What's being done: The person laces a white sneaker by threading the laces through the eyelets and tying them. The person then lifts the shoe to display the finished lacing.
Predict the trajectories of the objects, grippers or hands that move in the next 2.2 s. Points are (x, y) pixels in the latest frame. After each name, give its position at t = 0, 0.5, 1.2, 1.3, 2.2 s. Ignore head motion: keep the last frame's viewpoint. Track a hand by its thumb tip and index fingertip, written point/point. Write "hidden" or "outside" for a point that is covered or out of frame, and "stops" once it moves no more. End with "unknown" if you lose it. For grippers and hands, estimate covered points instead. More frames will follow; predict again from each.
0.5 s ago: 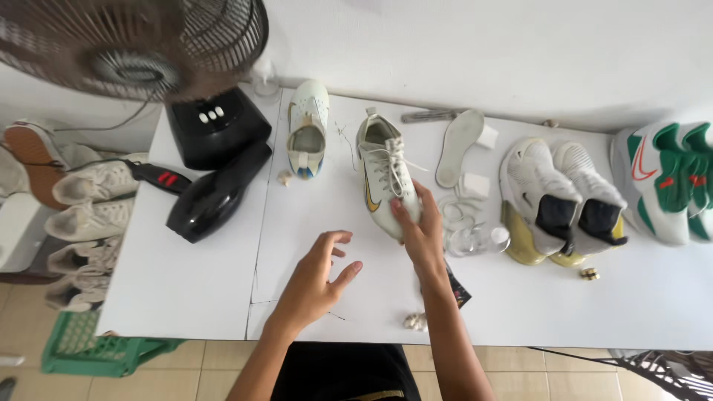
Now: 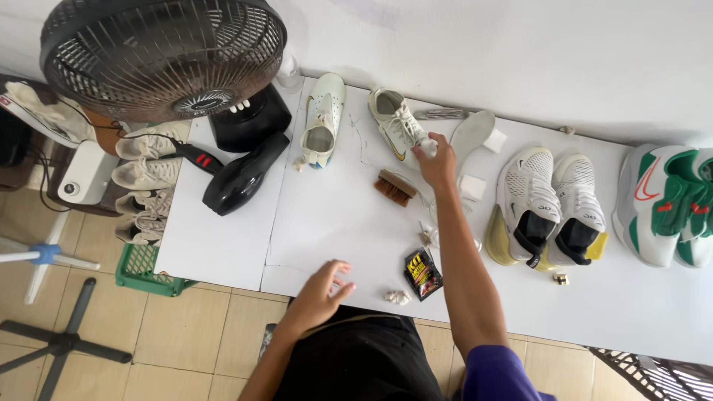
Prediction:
laced white sneaker with gold swoosh: (401, 129) (420, 128) stops
unlaced white sneaker with gold swoosh: (323, 119) (319, 151) (386, 155) (410, 165) (403, 221)
brown wooden shoe brush: (394, 187) (384, 210) (391, 201) (401, 203) hidden
left hand: (356, 284)/(352, 268) (313, 157)/(295, 148) (365, 189)/(361, 157) (375, 194)/(375, 160) (449, 253)/(428, 233)
right hand: (416, 148)/(432, 134) (386, 219)/(394, 203) (385, 203)/(393, 186) (387, 207)/(389, 198) (429, 234)/(439, 254)

